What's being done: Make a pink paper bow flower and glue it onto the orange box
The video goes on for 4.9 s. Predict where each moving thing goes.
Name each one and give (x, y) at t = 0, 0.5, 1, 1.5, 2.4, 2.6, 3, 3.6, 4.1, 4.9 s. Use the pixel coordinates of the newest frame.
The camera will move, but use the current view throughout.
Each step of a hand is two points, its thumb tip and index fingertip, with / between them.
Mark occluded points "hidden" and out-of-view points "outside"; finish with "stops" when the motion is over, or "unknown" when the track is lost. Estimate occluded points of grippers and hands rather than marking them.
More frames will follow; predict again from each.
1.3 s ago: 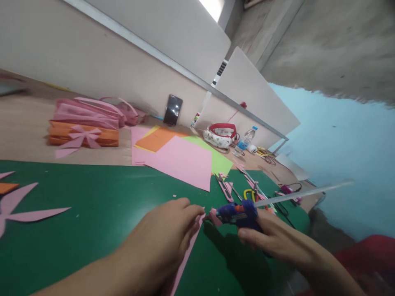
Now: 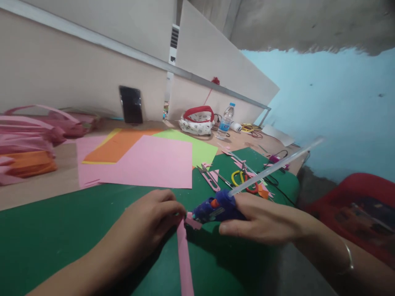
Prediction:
blue hot glue gun: (214, 208) (216, 212) (214, 203) (218, 225) (220, 206) (217, 206) (215, 202) (219, 222) (218, 214) (219, 228)
long folded pink paper strip: (185, 261) (186, 267) (186, 271) (185, 273) (186, 271) (186, 269) (186, 269) (186, 272) (186, 280) (185, 285)
left hand: (181, 214)/(186, 222) (182, 215)/(176, 228) (184, 215)/(178, 227) (184, 216)/(178, 227) (183, 215)/(178, 226) (182, 215)/(177, 226) (182, 215)/(178, 226) (184, 219)/(181, 224) (184, 220)/(185, 228) unknown
right hand: (221, 233)/(224, 230) (224, 241)/(225, 237) (217, 227)/(236, 224) (229, 258)/(228, 250) (225, 231)/(220, 231) (220, 228)/(215, 227) (218, 225)/(219, 226) (226, 249)/(217, 247) (222, 237)/(235, 238) (227, 259)/(219, 257)

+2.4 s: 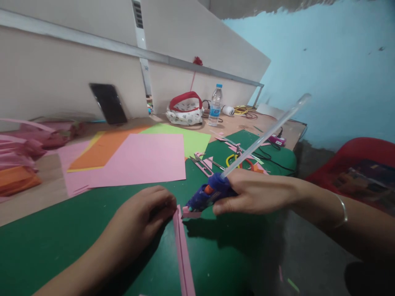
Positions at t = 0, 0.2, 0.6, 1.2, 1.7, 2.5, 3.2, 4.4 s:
blue hot glue gun: (208, 192) (205, 193) (204, 189) (208, 208) (207, 200) (208, 213) (206, 218) (210, 219)
long folded pink paper strip: (183, 255) (183, 254) (184, 253) (184, 256) (185, 262) (184, 267) (183, 271) (180, 278)
right hand: (212, 216)/(210, 216) (208, 214)/(206, 213) (206, 211)/(211, 211) (215, 232)/(209, 231) (210, 222)/(227, 220) (215, 241)/(211, 239) (214, 249)/(205, 246) (218, 251)/(217, 252)

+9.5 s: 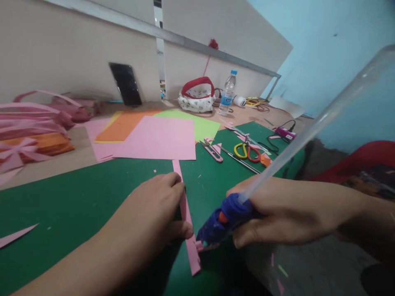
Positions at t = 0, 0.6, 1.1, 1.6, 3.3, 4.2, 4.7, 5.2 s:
blue hot glue gun: (225, 220) (226, 228) (274, 201) (308, 182) (264, 120) stops
long folded pink paper strip: (186, 214) (185, 213) (186, 213) (186, 214) (187, 178) (147, 198) (131, 195) (126, 191)
left hand: (191, 222)/(184, 203) (190, 222)/(184, 204) (188, 226)/(182, 204) (191, 250)/(181, 189) (170, 190)/(170, 200) unknown
right hand: (237, 252)/(230, 246) (242, 263)/(228, 254) unknown

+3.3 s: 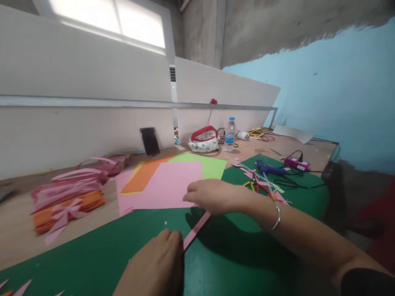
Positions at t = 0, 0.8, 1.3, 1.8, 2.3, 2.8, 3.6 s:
long folded pink paper strip: (196, 230) (157, 260) (143, 255) (139, 252) (141, 241) (149, 231) (49, 240)
right hand: (201, 205)/(189, 205) (177, 245)/(179, 251) (187, 227)/(178, 233) (185, 222)/(187, 231) (185, 214)/(182, 220) (184, 206)/(191, 213) (179, 221)/(181, 230)

